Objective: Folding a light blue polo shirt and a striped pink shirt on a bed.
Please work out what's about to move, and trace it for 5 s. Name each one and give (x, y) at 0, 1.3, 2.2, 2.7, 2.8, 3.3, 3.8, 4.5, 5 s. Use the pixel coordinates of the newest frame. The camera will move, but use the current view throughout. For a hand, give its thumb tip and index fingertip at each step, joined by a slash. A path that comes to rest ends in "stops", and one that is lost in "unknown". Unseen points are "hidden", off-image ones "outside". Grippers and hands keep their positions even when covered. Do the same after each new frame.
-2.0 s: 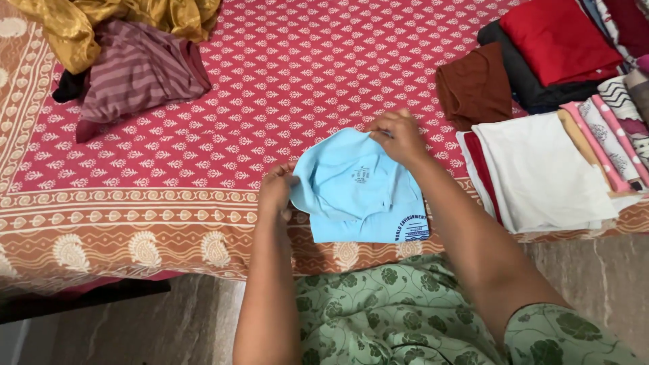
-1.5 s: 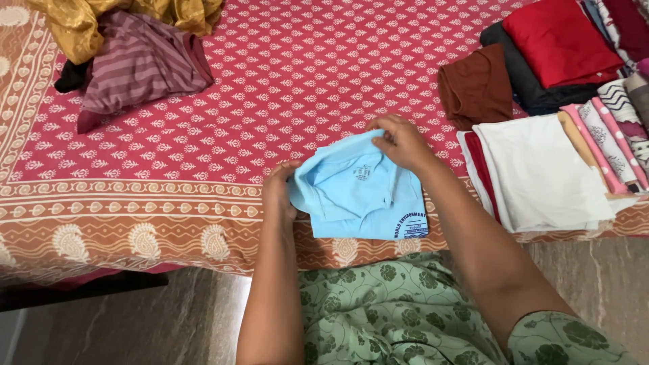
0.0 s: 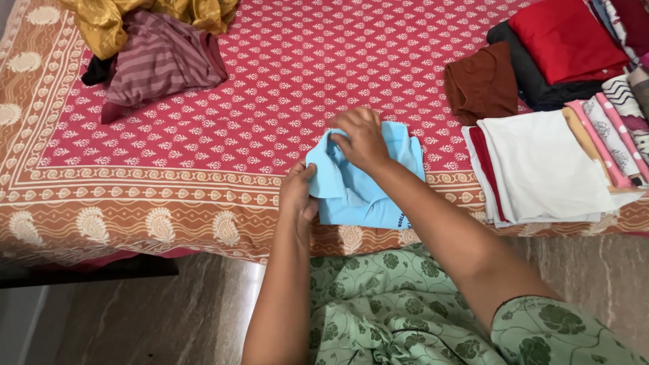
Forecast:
left hand: (314, 163)/(318, 158) (320, 158)/(318, 158) (347, 177)/(356, 167) (358, 173)/(358, 166) (360, 173)/(359, 162) (376, 191)/(359, 177) (361, 188)/(360, 169) (349, 172)/(349, 162) (337, 167)/(312, 141)
right hand: (332, 137)/(331, 125) (340, 157)/(339, 154) (407, 181)/(382, 180) (405, 185)/(380, 184) (399, 184)/(382, 182) (387, 176)/(379, 172) (364, 175)/(373, 166) (401, 149)/(403, 138) (394, 151)/(398, 134)

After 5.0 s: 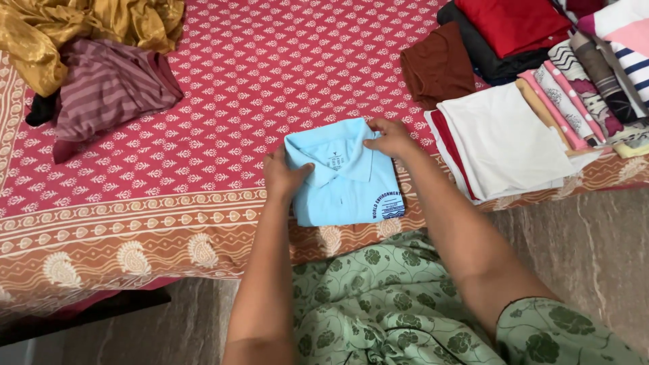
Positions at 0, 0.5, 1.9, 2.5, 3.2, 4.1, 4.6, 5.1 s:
left hand: (310, 167)/(281, 144) (300, 146)/(292, 138) (299, 184)/(296, 160) (299, 183)/(290, 159) (325, 174)/(306, 153) (308, 170)/(295, 152) (308, 171)/(292, 172) (321, 174)/(302, 154)
right hand: (365, 142)/(368, 125) (368, 140)/(374, 125) (370, 153)/(380, 128) (379, 153)/(389, 137) (355, 153)/(360, 133) (380, 138)/(387, 123) (365, 155)/(373, 155) (365, 160)/(363, 149)

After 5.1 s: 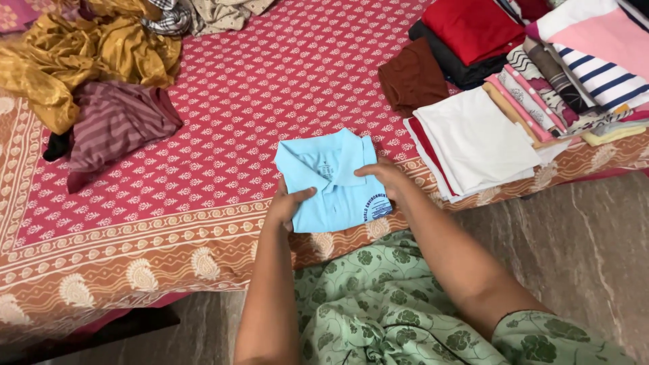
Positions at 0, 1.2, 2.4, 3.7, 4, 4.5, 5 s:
light blue polo shirt: (333, 184) (346, 180) outside hidden outside outside outside
left hand: (314, 190)/(296, 173) (329, 187)/(308, 164) outside outside outside outside outside
right hand: (355, 174)/(354, 164) (365, 166)/(368, 151) outside unknown

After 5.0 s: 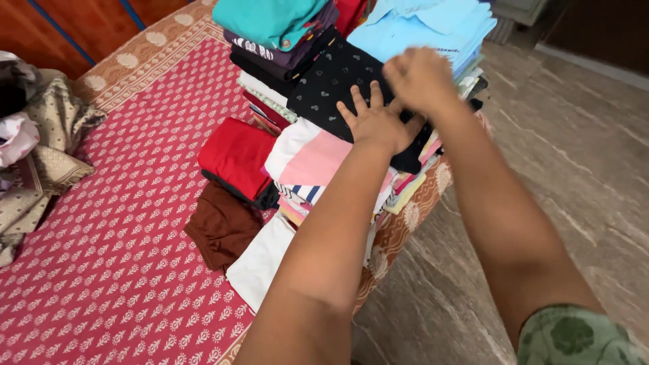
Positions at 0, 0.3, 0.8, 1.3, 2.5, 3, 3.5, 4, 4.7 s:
left hand: (424, 121)/(401, 91) (383, 131)/(376, 102) (275, 254)/(273, 238) (222, 321)/(213, 304) outside outside outside outside outside
right hand: (392, 61)/(401, 60) (377, 79)/(380, 75) (335, 110)/(336, 109) (243, 256)/(239, 225) outside/(148, 339) (182, 350)/(172, 327) (177, 336)/(169, 337) outside outside

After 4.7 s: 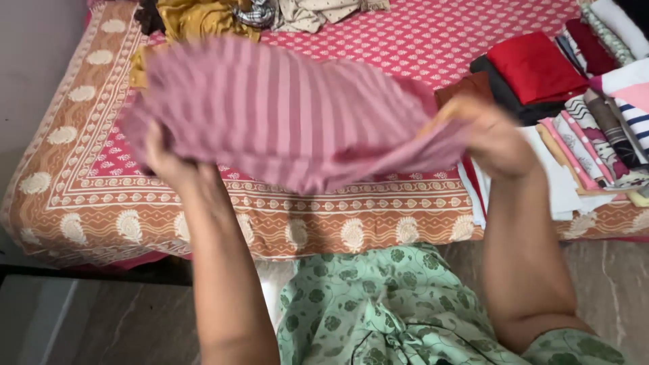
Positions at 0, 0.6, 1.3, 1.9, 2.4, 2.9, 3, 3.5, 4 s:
striped pink shirt: (289, 117) (289, 167) (281, 146) (281, 146) (285, 145) (287, 147) (288, 145) (279, 155) (281, 139)
left hand: (155, 124)/(152, 97) (213, 224)/(220, 222) (202, 172)/(163, 163) (279, 193)/(265, 185) (280, 193)/(271, 190) (258, 207)/(253, 197) (252, 207)/(244, 198) (205, 178)/(192, 168) (167, 189)/(158, 190)
right hand: (457, 137)/(445, 134) (375, 249)/(368, 239) (371, 150)/(370, 137) (376, 161)/(386, 163) (422, 161)/(430, 148) (369, 181)/(379, 171) (370, 177)/(377, 168) (391, 196)/(371, 184) (413, 198)/(386, 180)

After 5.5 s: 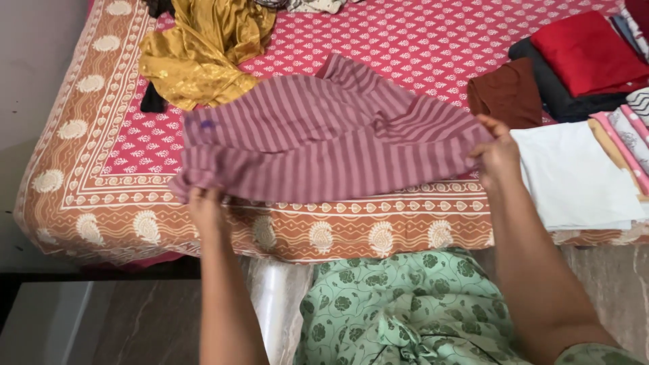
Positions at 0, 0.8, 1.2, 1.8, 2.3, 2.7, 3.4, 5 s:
striped pink shirt: (324, 142) (410, 165) (440, 171) (424, 149) (420, 177) (418, 172) (412, 171) hidden
shiny golden garment: (206, 51) (206, 51) (206, 51) (206, 51) (206, 51) (240, 55) (229, 19) (229, 19)
left hand: (220, 187)/(215, 185) (342, 186)/(338, 186) (410, 198)/(427, 201) (427, 191)/(423, 165) (331, 152)/(302, 117) (288, 93)/(273, 85) (365, 182)/(383, 149) unknown
right hand: (472, 149)/(478, 118) (444, 216)/(420, 182) (518, 206)/(502, 161) (446, 177)/(437, 166) (432, 193)/(435, 190) (431, 191)/(433, 189) (434, 183)/(429, 182) unknown

